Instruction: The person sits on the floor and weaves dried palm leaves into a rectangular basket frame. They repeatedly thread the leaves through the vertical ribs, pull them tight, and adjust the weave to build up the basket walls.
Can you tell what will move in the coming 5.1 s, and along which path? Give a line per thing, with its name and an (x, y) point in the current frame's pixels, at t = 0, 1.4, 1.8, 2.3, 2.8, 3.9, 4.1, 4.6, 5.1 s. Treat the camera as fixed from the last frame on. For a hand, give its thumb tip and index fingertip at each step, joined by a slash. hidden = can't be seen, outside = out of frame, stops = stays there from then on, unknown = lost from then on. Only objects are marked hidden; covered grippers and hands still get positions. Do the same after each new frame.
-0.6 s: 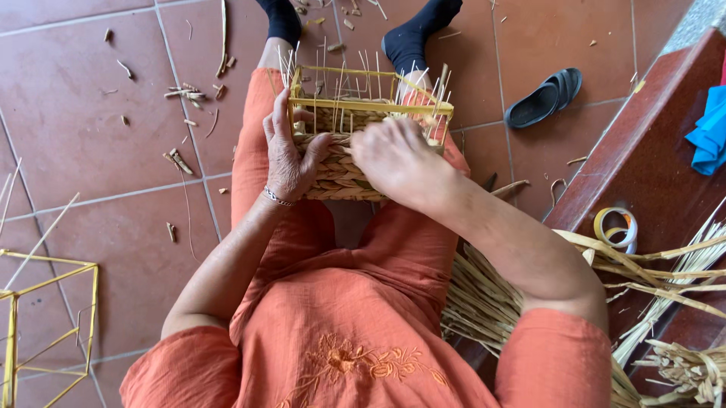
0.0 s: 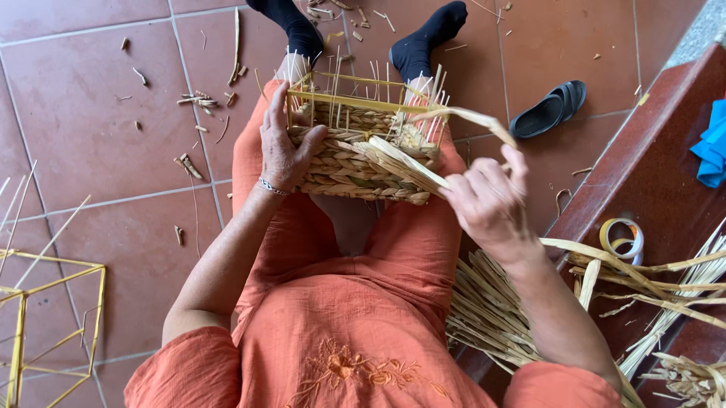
bunch of dried palm leaf weaving strands: (417, 170) (405, 184) (415, 155) (410, 146) (398, 173) (400, 151) (413, 150) (436, 153) (430, 164)
left hand: (322, 127)/(283, 80) (384, 172)/(388, 156) (382, 164)/(388, 113) (381, 158)/(388, 134) (380, 143)/(376, 140) (387, 131)/(387, 126) (386, 131)/(387, 124) (393, 136)/(402, 126) (402, 164)/(407, 143)
right hand: (444, 187)/(455, 188) (408, 182)/(415, 167) (420, 166)/(428, 150) (424, 154)/(431, 139) (397, 148)/(420, 151) (415, 163)/(414, 150) (430, 144)/(441, 148) (449, 157)/(457, 145) (458, 134)/(467, 138)

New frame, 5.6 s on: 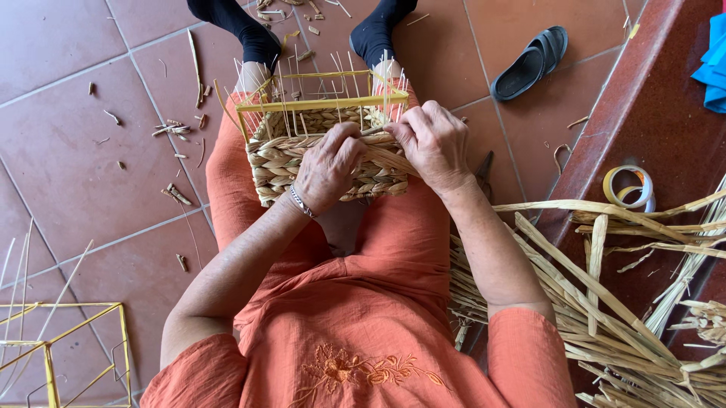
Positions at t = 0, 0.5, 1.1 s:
bunch of dried palm leaf weaving strands: (383, 147) (393, 159) (404, 159)
left hand: (366, 156)/(364, 145) (367, 130)/(361, 126) (368, 136)/(374, 121)
right hand: (383, 125)/(406, 120) (407, 143)/(422, 146) (414, 177)/(424, 164)

